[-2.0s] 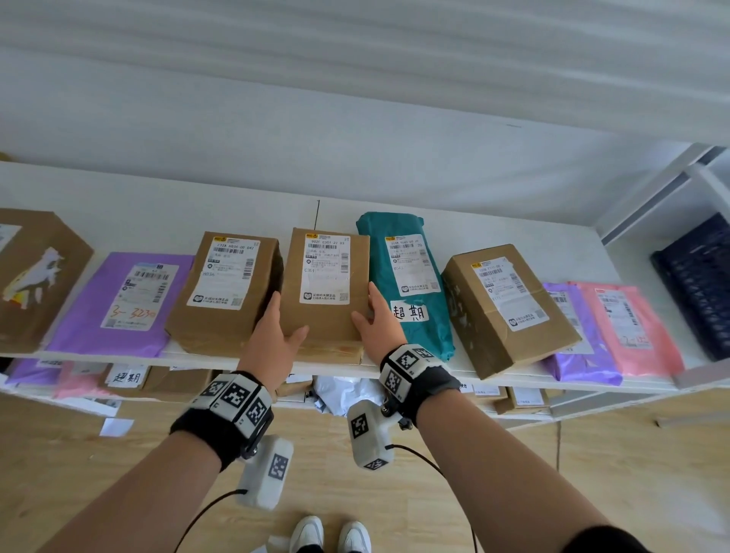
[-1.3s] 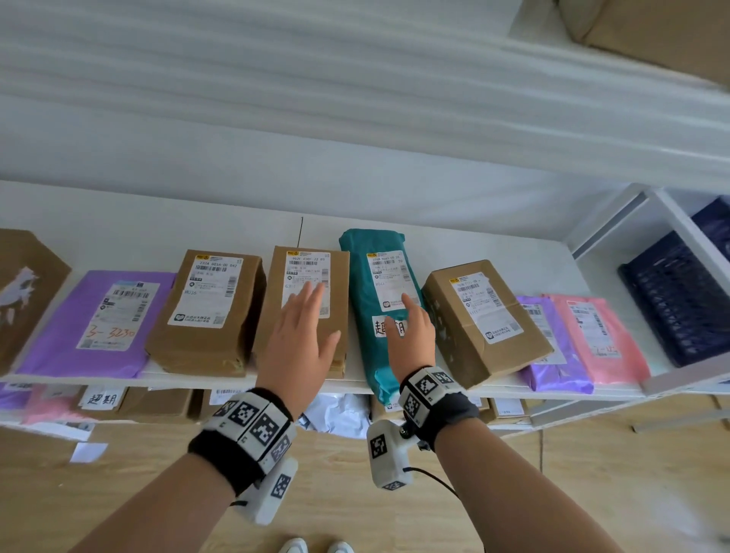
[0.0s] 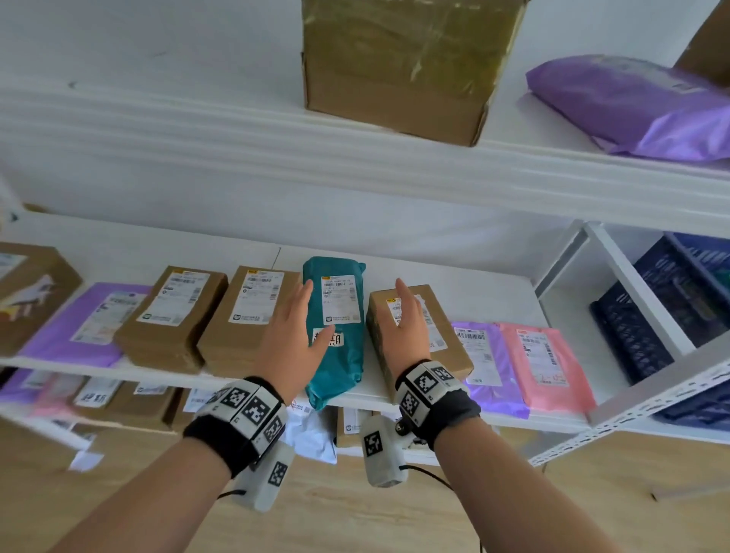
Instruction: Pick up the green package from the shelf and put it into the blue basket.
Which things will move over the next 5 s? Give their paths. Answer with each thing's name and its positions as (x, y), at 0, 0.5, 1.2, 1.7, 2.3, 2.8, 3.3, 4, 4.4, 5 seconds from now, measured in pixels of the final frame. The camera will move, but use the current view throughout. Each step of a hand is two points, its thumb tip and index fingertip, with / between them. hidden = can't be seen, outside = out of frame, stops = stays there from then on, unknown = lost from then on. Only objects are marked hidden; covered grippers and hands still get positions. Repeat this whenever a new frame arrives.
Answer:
long green package: (336, 325) (336, 325) (336, 325) (336, 325) (334, 326) (333, 307) (336, 293) (348, 290) (358, 297) (350, 309)
left hand: (331, 323)/(308, 276) (334, 325)/(314, 284) (337, 336)/(311, 302) (337, 355)/(308, 316) (337, 359)/(312, 324) (331, 348)/(310, 316) (333, 345)/(309, 303) (331, 363)/(305, 306) (316, 320)/(312, 313) (327, 353)/(325, 341)
right hand: (381, 302)/(397, 278) (372, 300)/(388, 280) (341, 317)/(358, 302) (349, 329)/(358, 314) (341, 352)/(354, 328) (342, 343)/(349, 317) (341, 341)/(351, 309) (343, 340)/(352, 318) (358, 347)/(358, 327) (370, 330)/(364, 320)

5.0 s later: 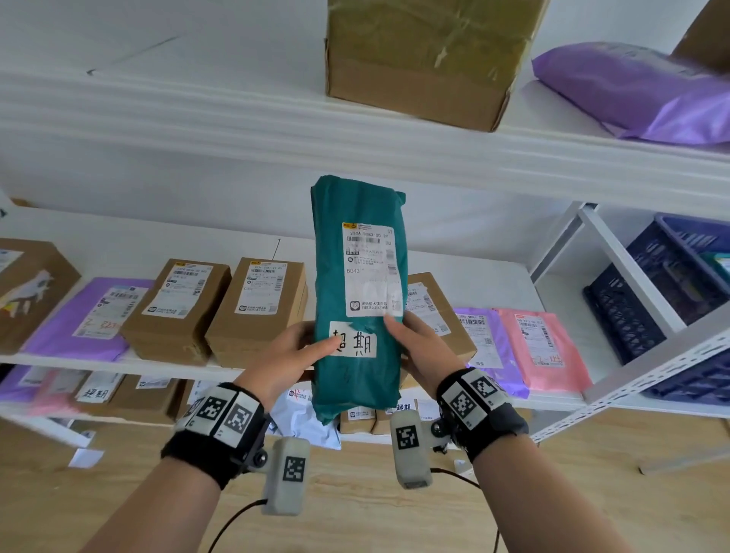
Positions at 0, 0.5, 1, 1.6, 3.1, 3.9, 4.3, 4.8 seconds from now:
long green package: (359, 296) (365, 319) (364, 318) (378, 329) outside outside outside outside
left hand: (341, 339)/(337, 328) (336, 316)/(328, 306) (341, 309)/(345, 295) (357, 319)/(362, 304) outside outside outside outside
right hand: (381, 316)/(375, 307) (382, 320)/(378, 320) (392, 317)/(385, 316) (403, 338)/(398, 330) outside outside outside outside

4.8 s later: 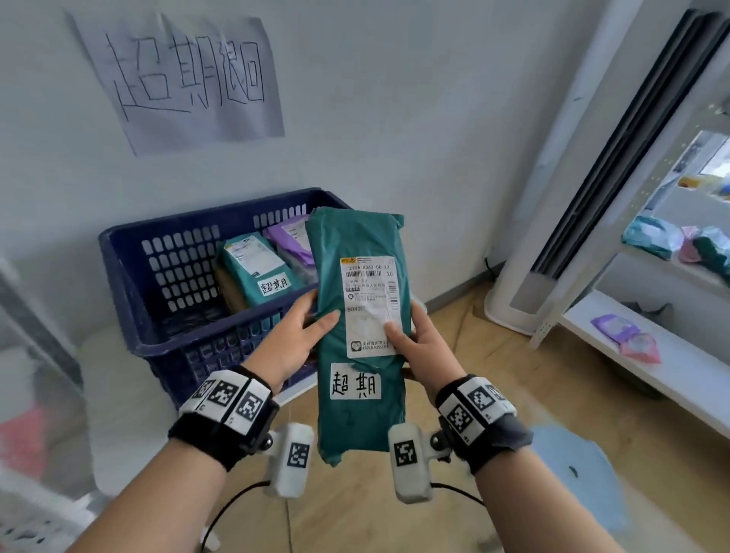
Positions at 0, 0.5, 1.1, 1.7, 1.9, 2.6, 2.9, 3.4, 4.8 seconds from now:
long green package: (359, 331) (354, 260) (278, 181) (256, 222) (260, 229) (264, 246) (264, 247) (266, 253) (268, 254)
left hand: (339, 309)/(331, 285) (323, 250)/(311, 234) (251, 172)/(241, 161) (229, 213)/(226, 211) (234, 224)/(233, 221) (244, 242)/(232, 238) (246, 245)/(238, 241) (248, 251)/(243, 254) (260, 261)/(242, 236)
right hand: (384, 320)/(389, 297) (365, 258)/(361, 245) (292, 183)/(286, 175) (261, 217)/(259, 214) (264, 224)/(262, 221) (272, 249)/(273, 241) (272, 250)/(273, 244) (276, 257)/(276, 253) (267, 261)/(248, 236)

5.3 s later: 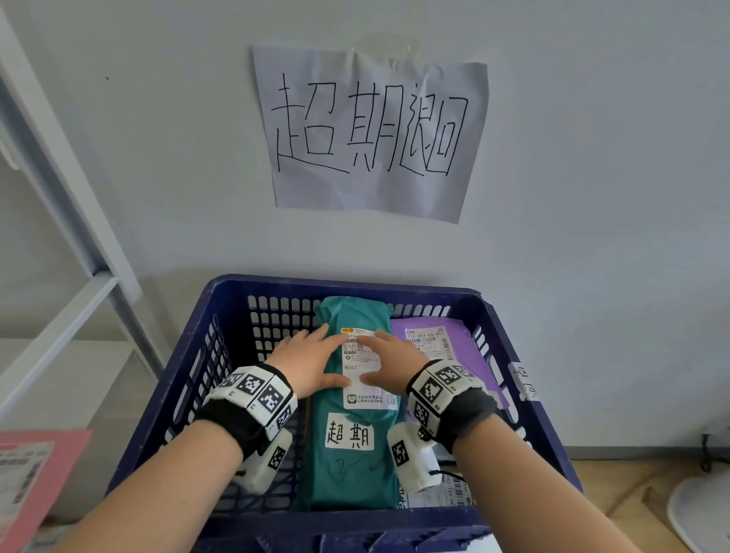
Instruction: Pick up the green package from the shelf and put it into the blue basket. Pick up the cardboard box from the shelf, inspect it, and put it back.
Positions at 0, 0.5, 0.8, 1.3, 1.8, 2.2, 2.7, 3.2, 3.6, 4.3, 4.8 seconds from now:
left hand: (351, 380)/(347, 326) (348, 342)/(344, 281) (336, 336)/(328, 282) (321, 396)/(303, 325) outside outside unknown
right hand: (359, 377)/(356, 334) (354, 348)/(359, 294) (359, 349)/(370, 293) (354, 407)/(359, 331) outside outside unknown

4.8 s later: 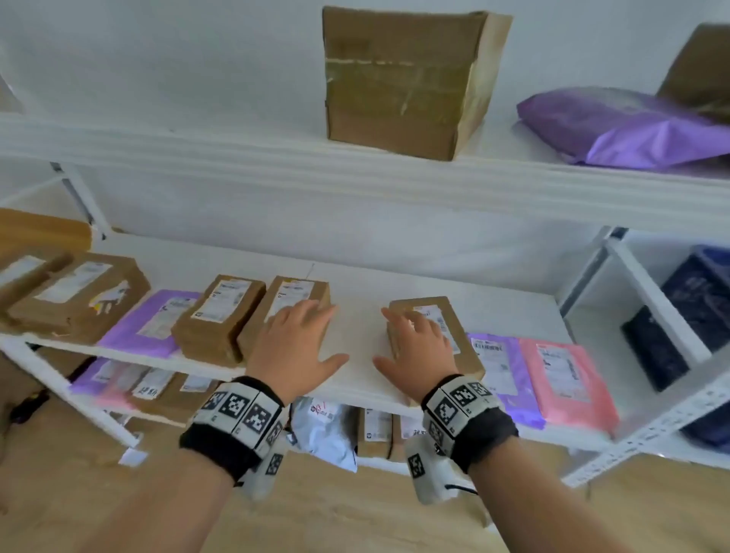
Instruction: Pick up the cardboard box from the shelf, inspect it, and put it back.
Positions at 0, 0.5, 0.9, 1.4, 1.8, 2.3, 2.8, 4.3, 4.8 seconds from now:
small cardboard box with white label: (433, 339) (433, 339) (433, 339) (433, 339) (428, 343) (430, 327) (432, 293) (433, 304) (430, 330)
left hand: (351, 351)/(338, 300) (432, 362)/(424, 315) (431, 371)/(425, 326) (436, 377)/(418, 327) (435, 369)/(401, 323) (424, 363)/(398, 305) (410, 340)/(389, 270) (421, 354)/(398, 286) (402, 309)/(397, 282)
right hand: (376, 353)/(387, 305) (460, 361)/(472, 319) (461, 362)/(471, 325) (453, 361)/(478, 330) (448, 369)/(471, 342) (444, 362)/(476, 331) (445, 336)/(475, 301) (476, 313)/(486, 308) (483, 307)/(474, 310)

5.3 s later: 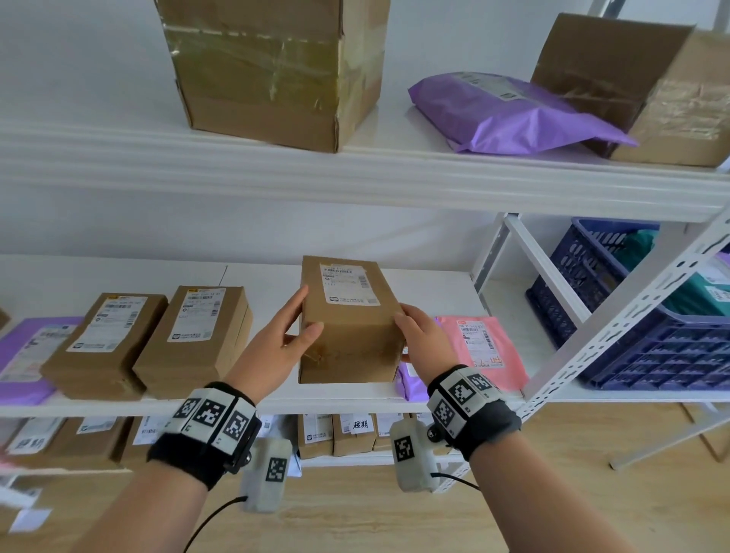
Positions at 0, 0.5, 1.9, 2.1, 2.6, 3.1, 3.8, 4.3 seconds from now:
small cardboard box with white label: (349, 319) (359, 319) (339, 309) (339, 312) (355, 321) (351, 341) (349, 317) (351, 294)
left hand: (323, 322)/(311, 278) (330, 340)/(334, 305) (305, 318)/(297, 333) (312, 328)/(297, 334) (324, 366)/(307, 305) (318, 371)/(298, 343) (317, 353)/(302, 325) (319, 313)/(311, 273)
right hand: (397, 312)/(388, 303) (417, 311)/(408, 316) (346, 354)/(358, 311) (344, 351)/(360, 313) (375, 346)/(397, 311) (385, 361)/(396, 330) (376, 354)/(391, 323) (383, 298)/(390, 276)

